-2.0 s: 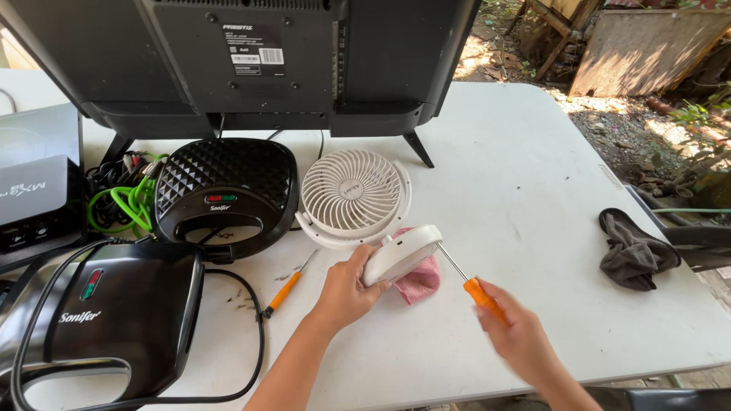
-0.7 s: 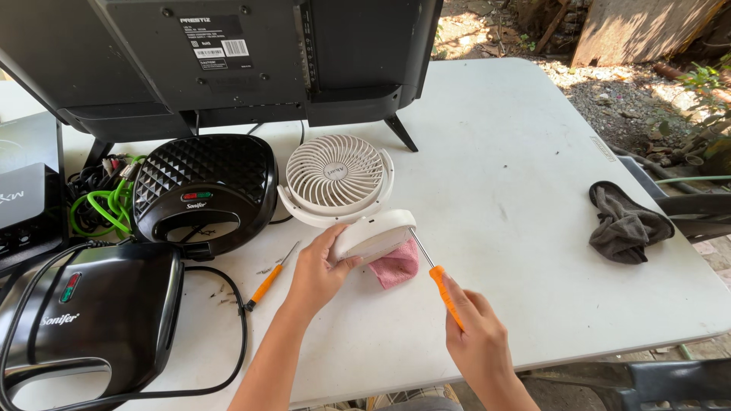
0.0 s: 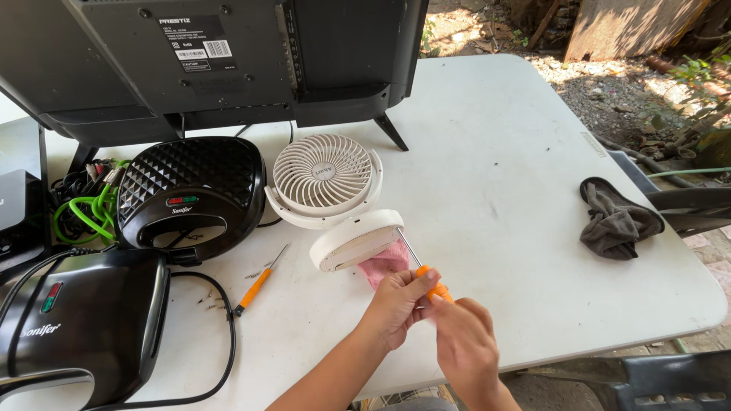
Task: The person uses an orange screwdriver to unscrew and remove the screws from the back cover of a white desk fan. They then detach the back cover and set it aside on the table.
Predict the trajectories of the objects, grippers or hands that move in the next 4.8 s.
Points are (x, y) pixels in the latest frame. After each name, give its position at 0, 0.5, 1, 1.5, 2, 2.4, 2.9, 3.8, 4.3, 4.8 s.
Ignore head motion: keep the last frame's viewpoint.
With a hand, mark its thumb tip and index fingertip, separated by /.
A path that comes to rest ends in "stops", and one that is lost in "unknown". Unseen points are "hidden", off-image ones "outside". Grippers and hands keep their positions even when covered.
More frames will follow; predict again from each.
left hand: (432, 268)/(437, 281) (442, 279)/(437, 286) (444, 283)/(439, 291) (438, 281)/(436, 275) (436, 282)/(434, 274) (439, 282)/(435, 276) (440, 279)/(437, 278) (434, 277)/(432, 275) (436, 275)/(433, 274) (429, 278)/(431, 268)
right hand: (438, 318)/(441, 308) (447, 322)/(439, 310) (447, 319)/(454, 304) (451, 317)/(461, 300) (458, 315)/(460, 303) (444, 329)/(464, 297) (442, 330)/(467, 295) (439, 322)/(448, 304) (439, 319)/(438, 302) (448, 320)/(457, 292)

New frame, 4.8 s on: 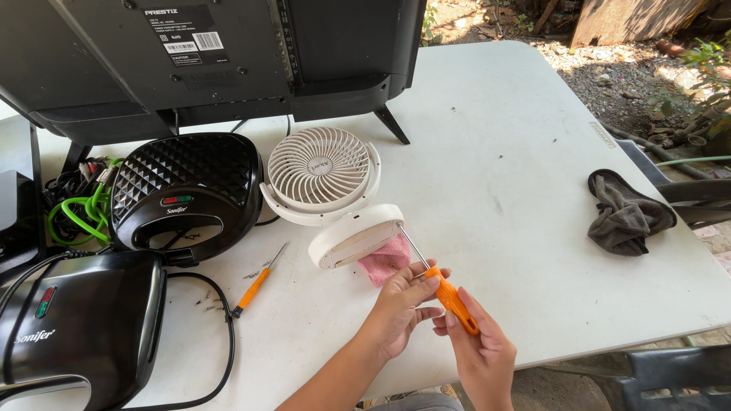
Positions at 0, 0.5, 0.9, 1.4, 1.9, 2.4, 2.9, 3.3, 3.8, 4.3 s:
large orange screwdriver: (436, 277) (434, 300) (439, 319) (452, 304) (435, 282) (430, 278) (429, 281) (435, 282) (430, 285) (427, 289)
small metal screw: (400, 225) (386, 250) hidden hidden hidden hidden hidden hidden hidden hidden
left hand: (432, 276)/(434, 265) (374, 242)/(393, 243) (308, 278)/(311, 267) (264, 256)/(265, 245) (365, 248)/(352, 217) (362, 246)/(351, 219) (363, 249)/(353, 219) (367, 246)/(352, 215) (362, 248)/(349, 216) (362, 246)/(349, 217)
right hand: (452, 318)/(460, 289) (458, 337)/(463, 308) (472, 353)/(471, 324) (475, 340)/(480, 314) (452, 317)/(458, 291) (440, 299)/(436, 273) (441, 310)/(424, 279) (436, 295)/(448, 260) (441, 305)/(445, 276) (457, 294)/(425, 291)

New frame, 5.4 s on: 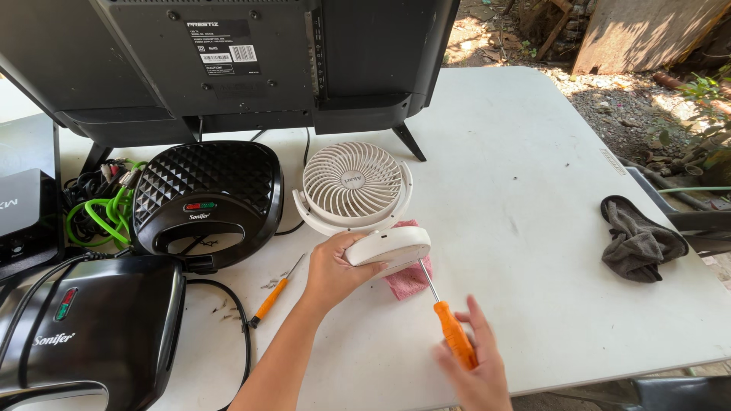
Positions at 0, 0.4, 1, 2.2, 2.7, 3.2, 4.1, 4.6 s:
large orange screwdriver: (444, 311) (447, 310) (447, 303) (450, 301) (448, 299) (450, 298) stops
left hand: (384, 266)/(377, 235) (384, 264)/(377, 236) (396, 260)/(372, 228) (449, 295)/(453, 296) (451, 293)/(447, 291) (454, 297)/(451, 293) (467, 296)/(466, 307) (465, 298)/(464, 305)
right hand: (454, 333)/(465, 306) (450, 342)/(446, 319) (462, 322)/(446, 307) (472, 341)/(477, 321) (473, 334)/(475, 313) (469, 337)/(482, 311) (471, 336)/(466, 321) (470, 334)/(465, 318)

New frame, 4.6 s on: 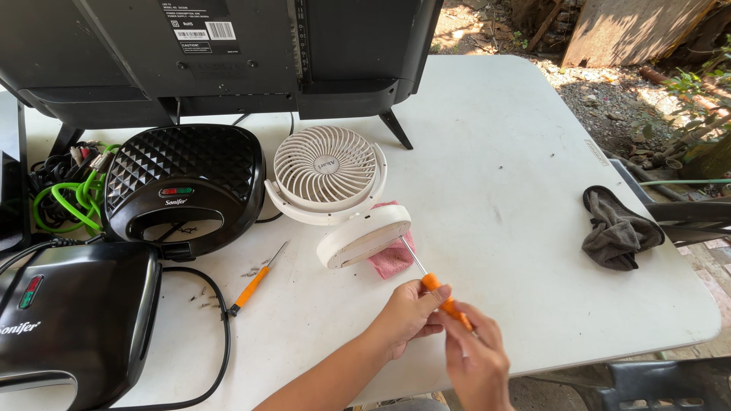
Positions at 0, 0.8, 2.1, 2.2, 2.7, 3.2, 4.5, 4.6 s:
white desk fan: (337, 192) (337, 192) (337, 192) (337, 192) (337, 192) (337, 192) (326, 183) (330, 172)
large orange screwdriver: (433, 283) (437, 281) (445, 288) (446, 293) (429, 334) (439, 312) (380, 224) (380, 224)
small metal screw: hidden hidden (409, 240) (408, 246) (379, 288) hidden hidden hidden
left hand: (446, 288)/(446, 295) (437, 282)/(436, 277) (449, 289)/(446, 287) (437, 279)/(428, 276) (372, 284)/(378, 286) (256, 274)/(255, 279) (355, 255)/(356, 242) (353, 259)/(348, 237)
right hand: (450, 324)/(445, 308) (458, 321)/(463, 298) (460, 330)/(463, 316) (465, 334)/(470, 319) (483, 361)/(482, 343) (490, 333)/(492, 316) (395, 206)/(386, 215) (399, 213)/(389, 215)

